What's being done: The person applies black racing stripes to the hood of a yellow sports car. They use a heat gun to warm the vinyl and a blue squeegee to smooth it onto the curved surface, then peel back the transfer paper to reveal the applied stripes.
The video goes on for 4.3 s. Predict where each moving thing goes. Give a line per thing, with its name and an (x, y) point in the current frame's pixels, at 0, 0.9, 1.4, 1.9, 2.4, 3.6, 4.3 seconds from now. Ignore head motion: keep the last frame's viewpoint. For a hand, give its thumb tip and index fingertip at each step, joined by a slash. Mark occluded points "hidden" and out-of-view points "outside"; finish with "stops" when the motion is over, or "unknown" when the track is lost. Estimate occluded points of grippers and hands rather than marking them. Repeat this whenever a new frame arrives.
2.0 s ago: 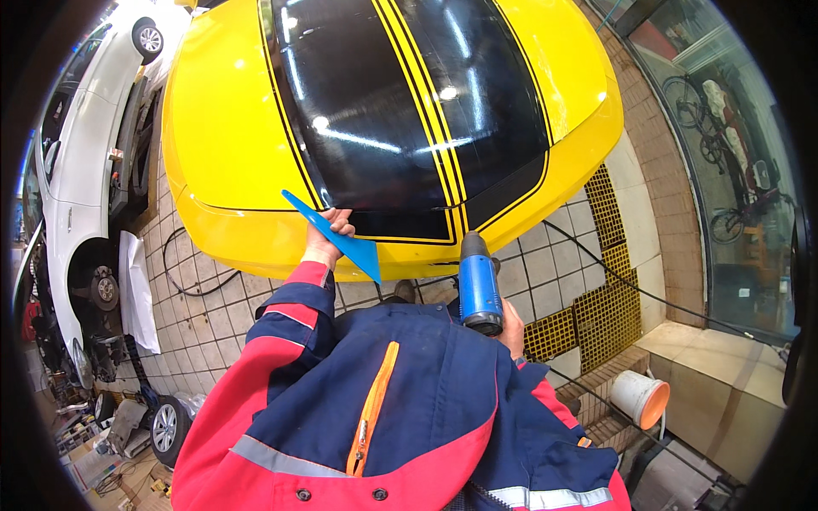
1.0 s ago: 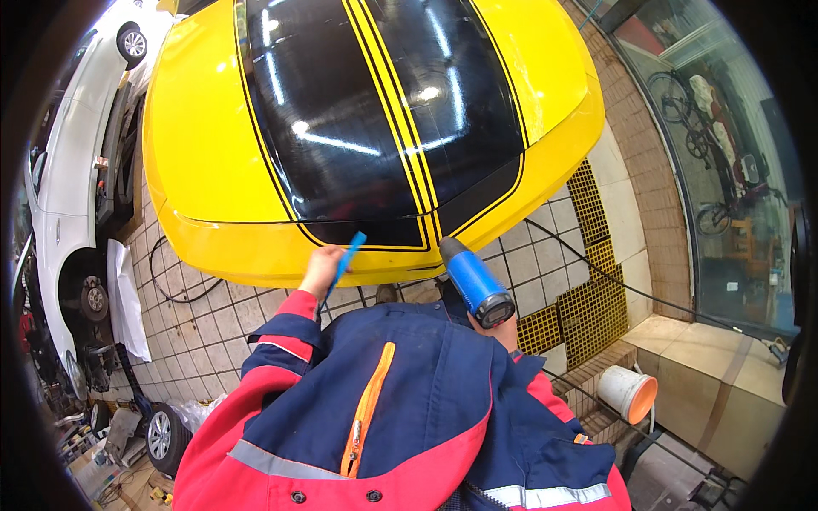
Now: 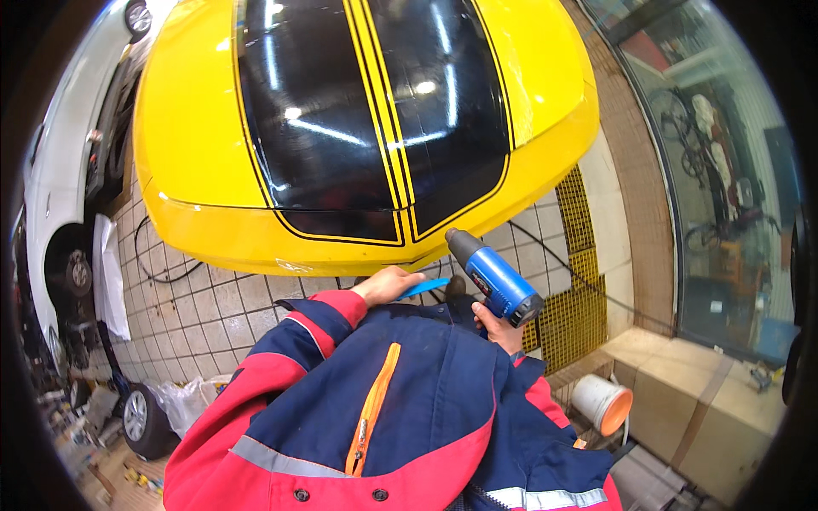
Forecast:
blue heat gun: (495, 277) (547, 249) (550, 265) (525, 273) (517, 270) stops
blue plastic squeegee: (419, 287) (515, 290) (513, 298) (479, 309) (473, 308) stops
left hand: (423, 273)/(410, 293) (440, 270)/(444, 276) (308, 267)/(306, 271) (290, 267)/(292, 263) (294, 248)/(294, 245) (286, 254)/(290, 247) (288, 250)/(291, 244)
right hand: (474, 305)/(480, 304) (541, 287)/(543, 273) (538, 302)/(544, 288) (509, 311)/(517, 295) (503, 309)/(511, 293) stops

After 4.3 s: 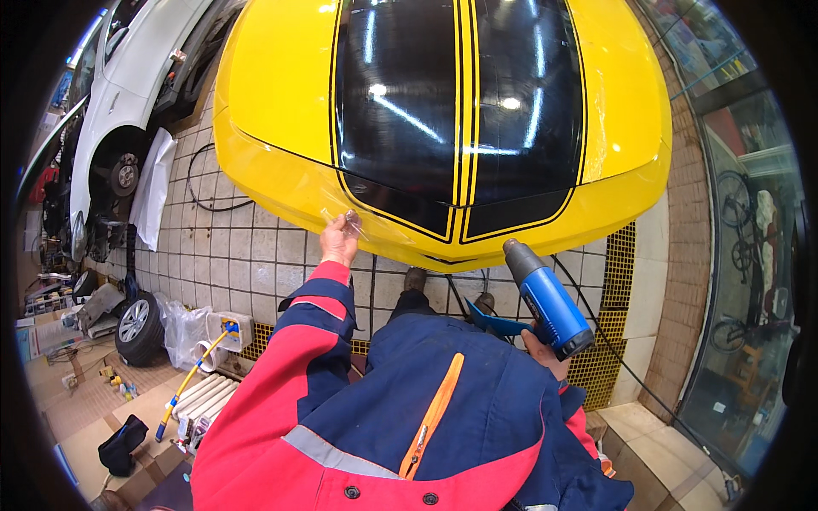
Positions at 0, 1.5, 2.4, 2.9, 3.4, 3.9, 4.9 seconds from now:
clear transfer film: (358, 222) (359, 224) (360, 217) (357, 213) (352, 211) (353, 206) (354, 202)
left hand: (338, 214)/(343, 209) (346, 203)/(347, 202) (354, 201)/(354, 201) (347, 192)/(345, 193) (331, 179)/(330, 185) (333, 181)/(336, 182) (332, 176)/(335, 174)

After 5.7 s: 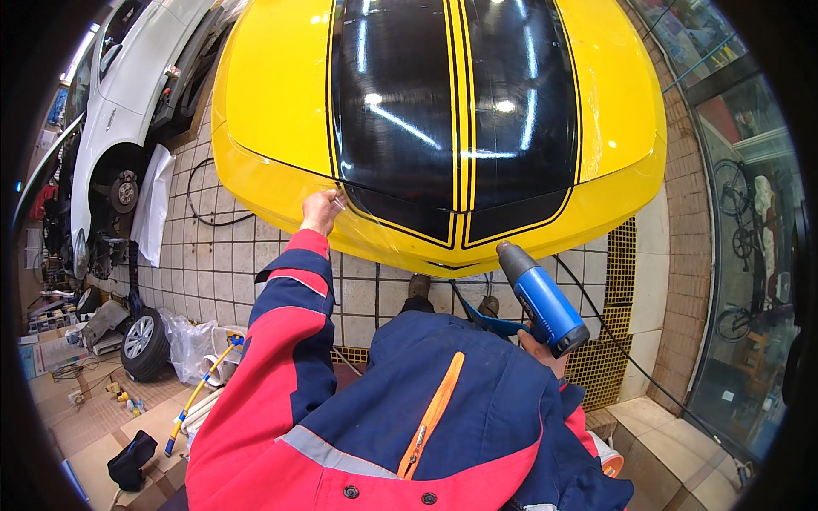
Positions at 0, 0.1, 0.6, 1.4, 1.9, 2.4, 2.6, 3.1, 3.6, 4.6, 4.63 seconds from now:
blue heat gun: (542, 300) (542, 300) (541, 301) (560, 308) (615, 297) (601, 294) (599, 295) (595, 295) (592, 296) stops
blue plastic squeegee: (491, 322) (491, 322) (490, 322) (486, 315) (511, 302) (506, 304) (503, 306) (500, 308) stops
left hand: (332, 190)/(337, 187) (332, 189)/(337, 187) (333, 189)/(338, 188) (331, 186)/(334, 187) (332, 184)/(336, 184) (331, 183)/(334, 182) (331, 183)/(333, 181) (332, 184)/(335, 181) (335, 183)/(339, 180) (338, 206)/(343, 204) (343, 211)/(349, 210)
right hand: (520, 333)/(533, 318) (519, 333)/(532, 318) (519, 333)/(531, 320) (527, 338)/(538, 320) (570, 329)/(588, 307) (558, 328)/(575, 305) (556, 329)/(573, 306) (552, 331)/(569, 307) (550, 332)/(567, 308) stops

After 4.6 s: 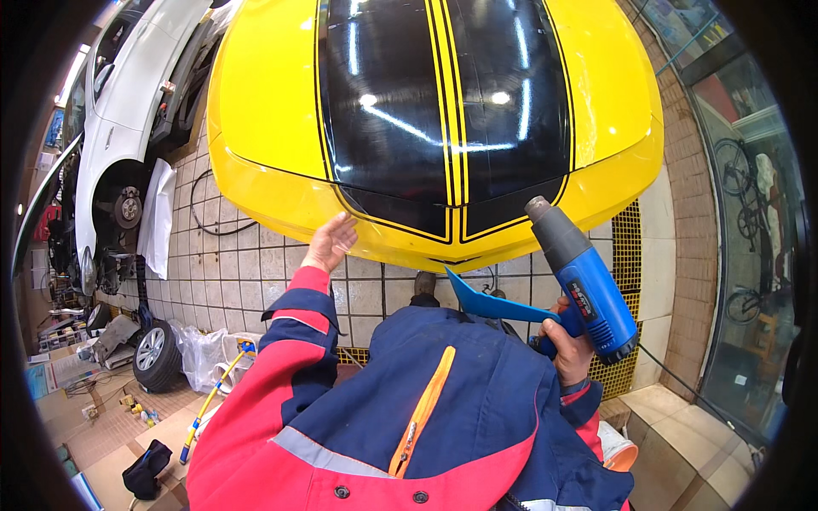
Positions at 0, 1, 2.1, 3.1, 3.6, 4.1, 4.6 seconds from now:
blue heat gun: (585, 284) (596, 295) (596, 301) (598, 306) (596, 307) (594, 309) (559, 294)
blue plastic squeegee: (495, 304) (507, 313) (513, 315) (515, 316) (515, 317) (516, 322) (507, 317)
clear transfer film: (350, 221) (369, 237) (374, 242) (391, 244) (407, 244) (390, 238) (390, 238)
left hand: (340, 213)/(347, 211) (381, 230)/(383, 230) (401, 235)/(403, 234) (424, 236)/(430, 239) (434, 254)/(433, 264) (441, 236)/(425, 242) (502, 334)/(501, 306)
right hand: (546, 322)/(561, 297) (557, 333)/(570, 310) (559, 336)/(575, 312) (560, 338)/(572, 318) (558, 339)/(571, 318) (556, 343)/(567, 327) (518, 338)/(524, 323)

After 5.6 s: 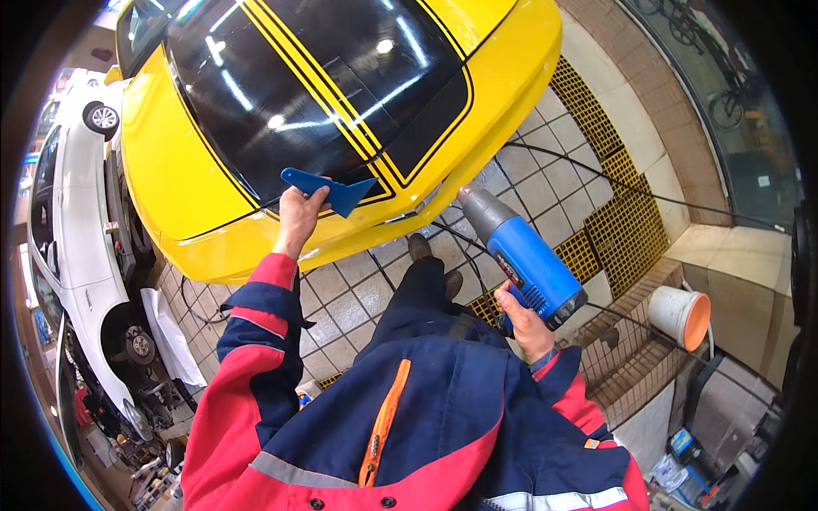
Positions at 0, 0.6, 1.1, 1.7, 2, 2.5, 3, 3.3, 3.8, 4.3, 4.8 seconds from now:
blue heat gun: (523, 258) (530, 281) (510, 280) (396, 240) (355, 229) (368, 212) (380, 202) (375, 205) (376, 220) (371, 226) (364, 233)
blue plastic squeegee: (332, 190) (377, 212) (392, 226) (343, 280) (320, 276) (316, 261) (306, 226) (290, 235) (281, 243) (274, 245) (264, 246)
left hand: (327, 187)/(328, 182) (369, 200)/(367, 200) (388, 224)/(382, 224) (322, 288)/(344, 277) (320, 296)/(316, 267) (320, 280)/(321, 269) (302, 243)/(296, 244) (283, 249)/(279, 251) (271, 255)/(266, 253) (265, 256)/(261, 255) (258, 257)/(259, 260)
right hand: (501, 292)/(501, 292) (506, 315)/(510, 311) (488, 313)/(493, 308) (395, 286)/(401, 271) (360, 276)/(365, 261) (372, 259)/(380, 247) (384, 252)/(390, 239) (379, 253)/(386, 246) (376, 268)/(385, 254) (372, 274)/(379, 260) (366, 280)/(374, 261)

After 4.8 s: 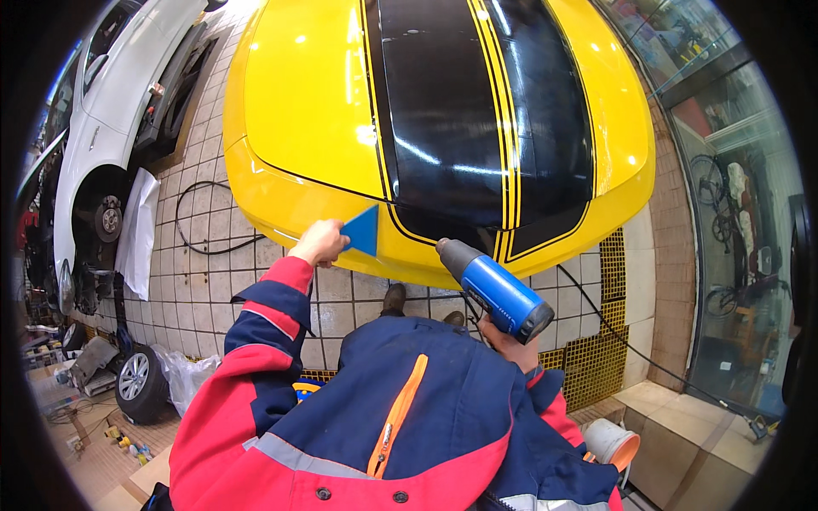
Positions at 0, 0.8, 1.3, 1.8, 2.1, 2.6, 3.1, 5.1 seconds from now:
blue heat gun: (496, 290) (500, 291) (496, 288) (475, 277) (451, 257) (460, 268) (475, 273) hidden
blue plastic squeegee: (359, 233) (390, 247) (394, 229) (385, 236) (357, 246) (368, 218) (354, 185) (637, 262)
left hand: (348, 239)/(343, 241) (386, 256)/(389, 260) (392, 228)/(397, 234) (378, 245)/(383, 249) (354, 257)/(359, 258) (358, 224)/(349, 220) (349, 183)/(337, 182) (638, 247)/(622, 253)
right hand: (479, 325)/(488, 313) (484, 324)/(494, 311) (482, 325)/(497, 303) (468, 313)/(484, 285) (445, 289)/(459, 268) (448, 302)/(458, 284) (457, 307)/(471, 291) unknown

